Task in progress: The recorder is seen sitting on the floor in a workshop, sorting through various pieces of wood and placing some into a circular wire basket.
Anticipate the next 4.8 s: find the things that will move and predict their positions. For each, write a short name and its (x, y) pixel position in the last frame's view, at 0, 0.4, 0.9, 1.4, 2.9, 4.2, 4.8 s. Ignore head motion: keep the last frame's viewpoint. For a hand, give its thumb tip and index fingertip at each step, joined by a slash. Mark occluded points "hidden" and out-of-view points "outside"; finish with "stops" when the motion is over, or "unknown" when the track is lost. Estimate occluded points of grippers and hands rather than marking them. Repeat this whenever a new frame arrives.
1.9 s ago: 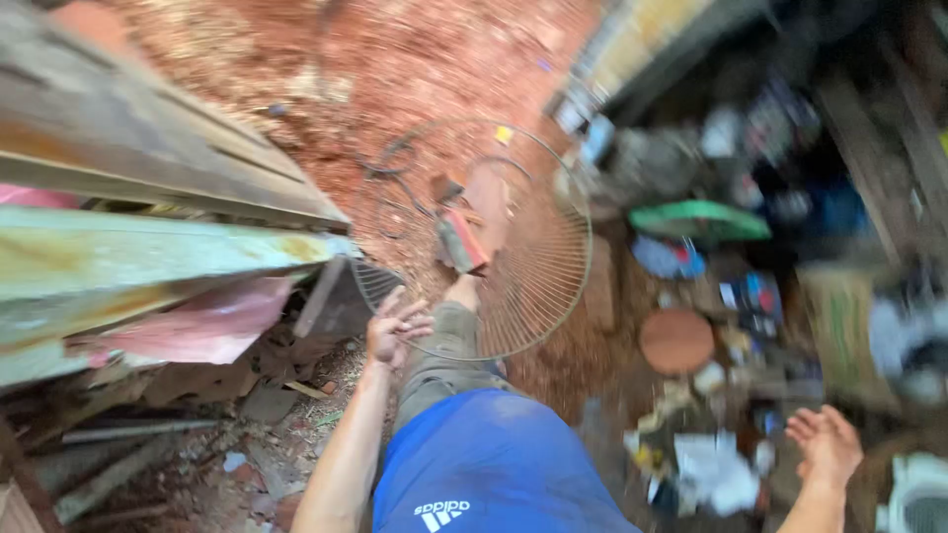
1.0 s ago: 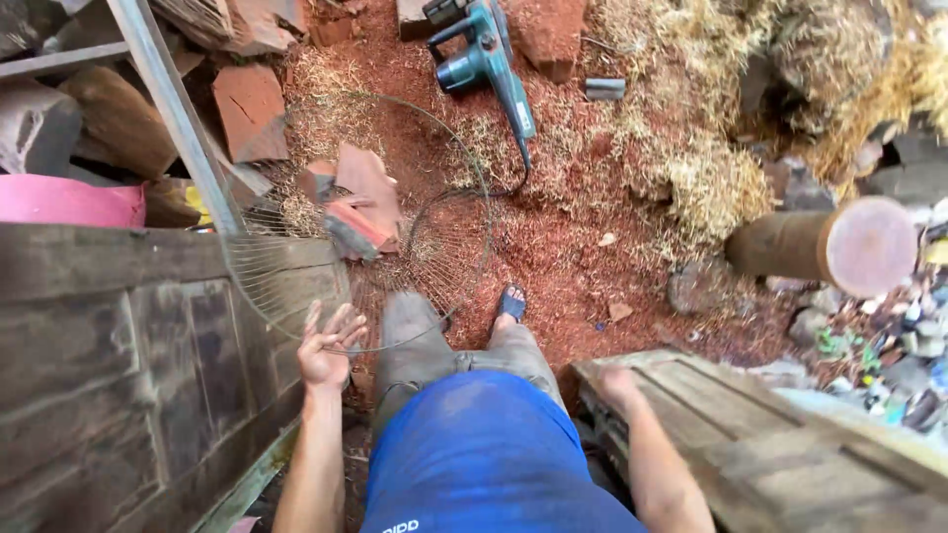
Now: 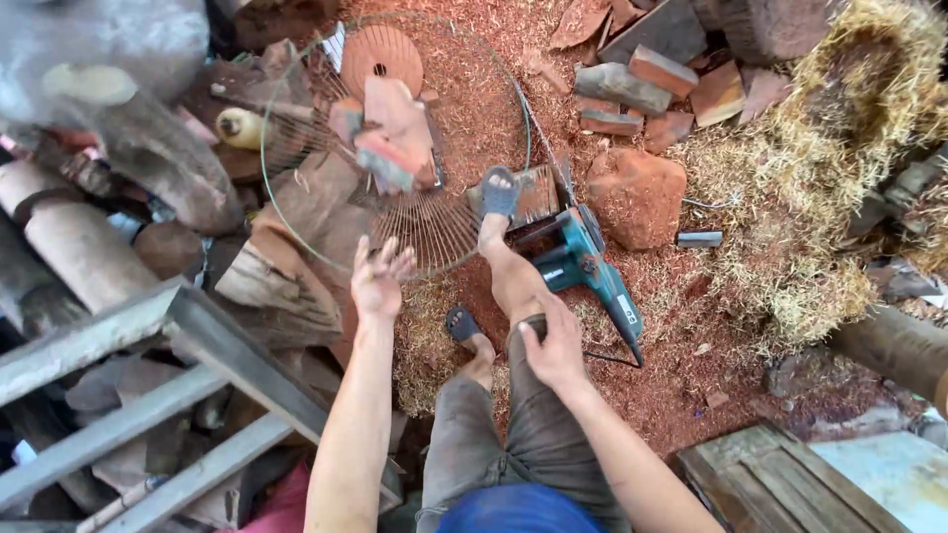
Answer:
round wire basket: (394, 145) (441, 95) hidden hidden outside stops
black and orange tape measure: hidden (432, 162) (432, 162) (432, 162) (432, 162) (383, 192) (366, 128)
left hand: (383, 264)/(360, 237) (408, 81)/(392, 80) (421, 178)/(410, 174) (429, 252)/(416, 235) (408, 163)/(403, 165) (396, 193)/(384, 201) (384, 145)/(356, 127)
right hand: (524, 326)/(539, 295) (556, 266)/(557, 249) (589, 252)/(586, 234) (477, 144)/(482, 136) (463, 90)/(455, 91) (445, 205)/(429, 212) (469, 109)/(453, 96)

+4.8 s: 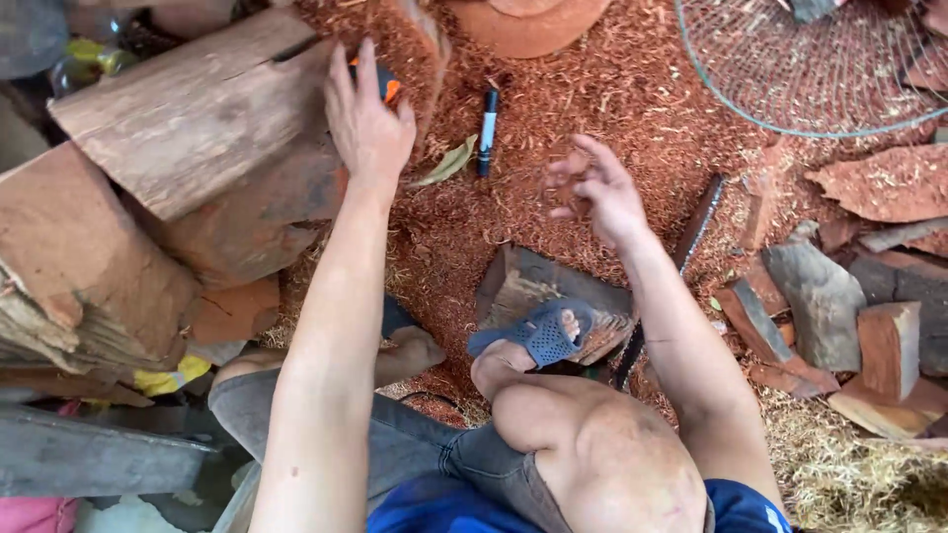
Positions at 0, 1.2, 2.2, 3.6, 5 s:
teal electric chainsaw: (684, 259) (651, 493) outside outside outside
black and orange tape measure: (379, 83) hidden hidden hidden (379, 129)
wood strip with pale end: hidden hidden hidden (716, 146) outside
red wood block with grey face: (889, 349) (889, 349) (889, 349) hidden (843, 350)
left hand: (402, 111)/(368, 46) (746, 133)/(743, 117) (737, 183)/(748, 157) (749, 219)/(768, 193) (692, 241)/(741, 197)
right hand: (579, 185)/(572, 138) (593, 472)/(611, 495) outside (582, 411)/(588, 403) (828, 403)/(850, 399)

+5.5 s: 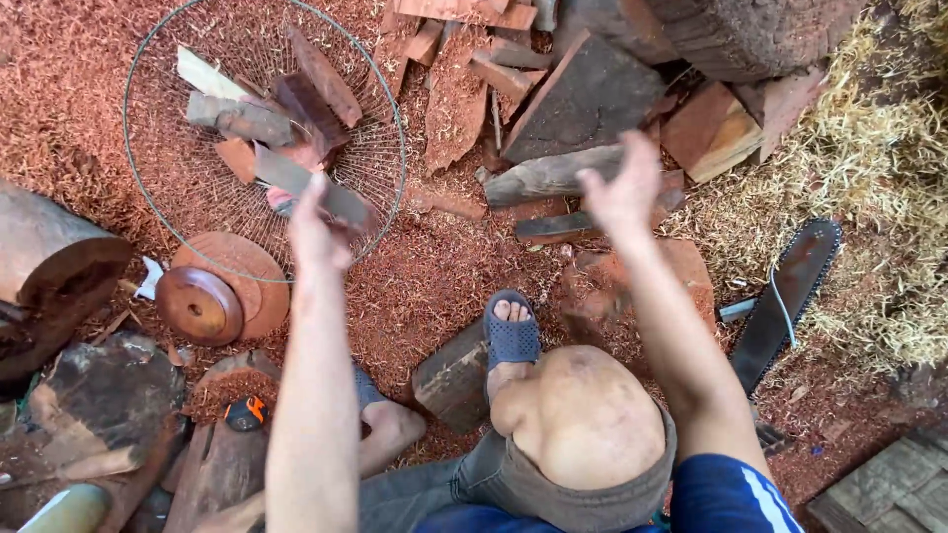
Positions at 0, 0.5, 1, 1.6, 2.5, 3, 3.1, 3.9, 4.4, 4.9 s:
red wood block with grey face: (311, 188) (257, 148) stops
long red plank with grey bark: (551, 175) (554, 255) (413, 221) (328, 276) hidden hidden hidden hidden hidden hidden
narrow wood block with dark face: (554, 227) (554, 227) (554, 227) hidden hidden (548, 234) (546, 232) (544, 250) (519, 232) (228, 153)
thin square red wood slab: hidden (535, 203) (535, 203) (535, 203) (535, 203) (535, 203) (535, 203) (516, 229) (452, 224) (266, 112)
small orange wood block: (596, 209) (596, 209) (596, 209) hidden hidden hidden hidden hidden hidden (291, 205)
left hand: (320, 178)/(318, 183) (482, 263)/(498, 273) (362, 235)/(377, 217) (322, 358)/(331, 351) (109, 408)/(72, 400) (255, 337)/(232, 314) (275, 321)/(252, 297) (485, 237)/(478, 239) (441, 255)/(438, 252) (299, 258)/(279, 251)
right hand: (586, 172)/(626, 134) (582, 285)/(581, 288) (488, 306)/(469, 244) (400, 273)/(426, 287) (532, 111)/(534, 101) (555, 257)/(581, 205) (557, 256)/(574, 194) (530, 252)/(536, 242) (516, 258)/(508, 228) (461, 167)/(488, 106)

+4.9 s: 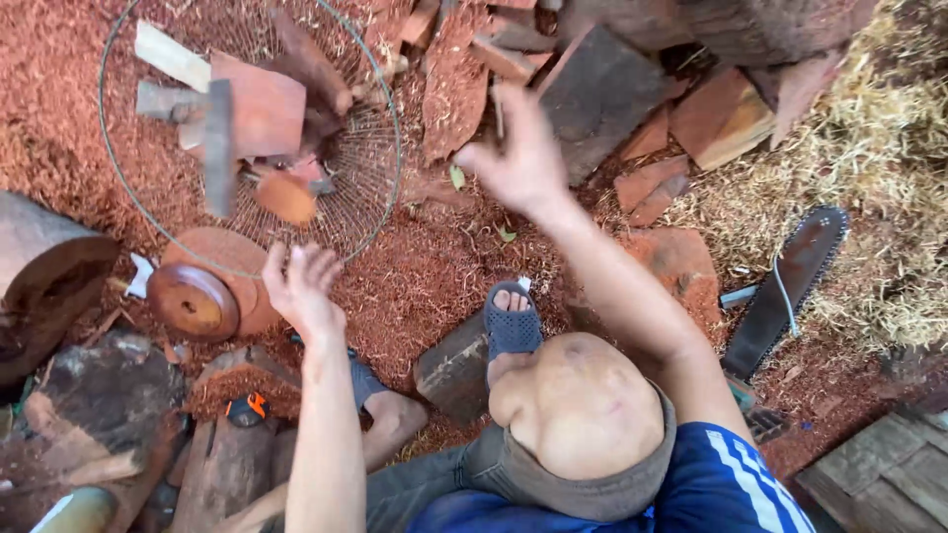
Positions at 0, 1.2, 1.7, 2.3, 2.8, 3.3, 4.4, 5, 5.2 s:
narrow wood block with dark face: (219, 148) (153, 128) stops
small orange wood block: (286, 197) (240, 194) stops
large rectangular slab with knot: (600, 96) (460, 258) (444, 290) (445, 295) (445, 257) (441, 249) (429, 290) (480, 253) (465, 274)
left hand: (297, 253)/(276, 245) (416, 293)/(413, 264) (387, 319)/(375, 282) (381, 289)/(356, 262) (396, 293)/(392, 270) (375, 284)/(402, 268) (378, 319)/(379, 287) (403, 320)/(393, 287) (392, 325)/(385, 298)
right hand: (463, 158)/(491, 92) (528, 272)/(512, 246) (489, 274)/(479, 247) (494, 271)/(508, 243) (524, 259)/(512, 250) (515, 244)/(498, 259) (493, 277)/(479, 246) (519, 241)/(520, 219) (494, 277)/(476, 235)

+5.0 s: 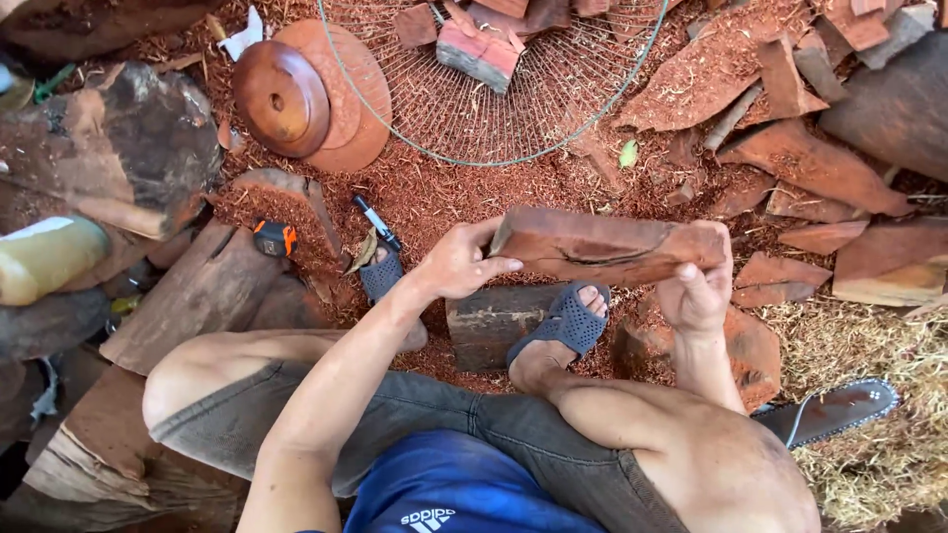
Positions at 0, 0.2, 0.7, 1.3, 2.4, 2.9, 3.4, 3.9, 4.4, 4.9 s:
large rectangular slab with knot: (607, 246) (592, 258) (561, 255) outside hidden hidden hidden hidden hidden hidden
long tapered red wood piece: (815, 166) (815, 166) (815, 166) (815, 166) (815, 166) (815, 166) (670, 239) (609, 219) (619, 288) (598, 283)
left hand: (517, 267)/(524, 230) (510, 267)/(521, 238) (507, 246)/(510, 209) outside unknown
right hand: (686, 268)/(692, 247) (662, 293)/(669, 242) (647, 233)/(638, 203) (600, 153)/(592, 139) (680, 271)/(691, 257) (796, 219)/(873, 180) (667, 276)/(683, 274) (615, 268)/(602, 242) (629, 291)/(657, 238) (637, 325)/(658, 301)

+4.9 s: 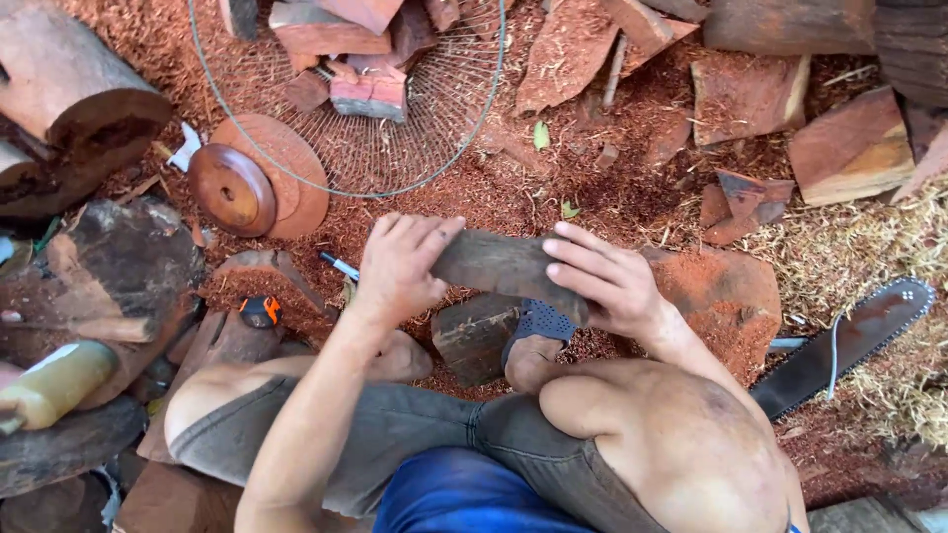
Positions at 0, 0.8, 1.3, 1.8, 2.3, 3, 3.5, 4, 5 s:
long tapered red wood piece: (507, 266) (539, 258) (525, 255) (512, 270) (359, 58) outside stops
square wood piece with pale edge: (749, 96) (749, 96) (749, 96) (749, 96) (749, 96) (630, 155) (485, 231) (402, 138) outside
red and yellow wood wedge: (850, 145) (850, 145) (850, 145) (850, 145) (850, 145) (850, 145) (850, 145) (827, 152) (639, 175)
left hand: (438, 271)/(458, 221) (492, 266)/(484, 247) (478, 269)/(478, 257) (485, 297)/(490, 278) (398, 202)/(406, 198) (478, 261)/(468, 236) (462, 237)/(458, 232) (395, 189)/(373, 161) (410, 179)/(418, 167)
right hand: (552, 296)/(550, 267) (568, 269)/(571, 243) (590, 267)/(564, 232) (562, 303)/(548, 268) (753, 145)/(791, 134) (621, 201)/(634, 190) (714, 180)/(725, 172) (820, 170)/(876, 169) (662, 224)/(663, 211)

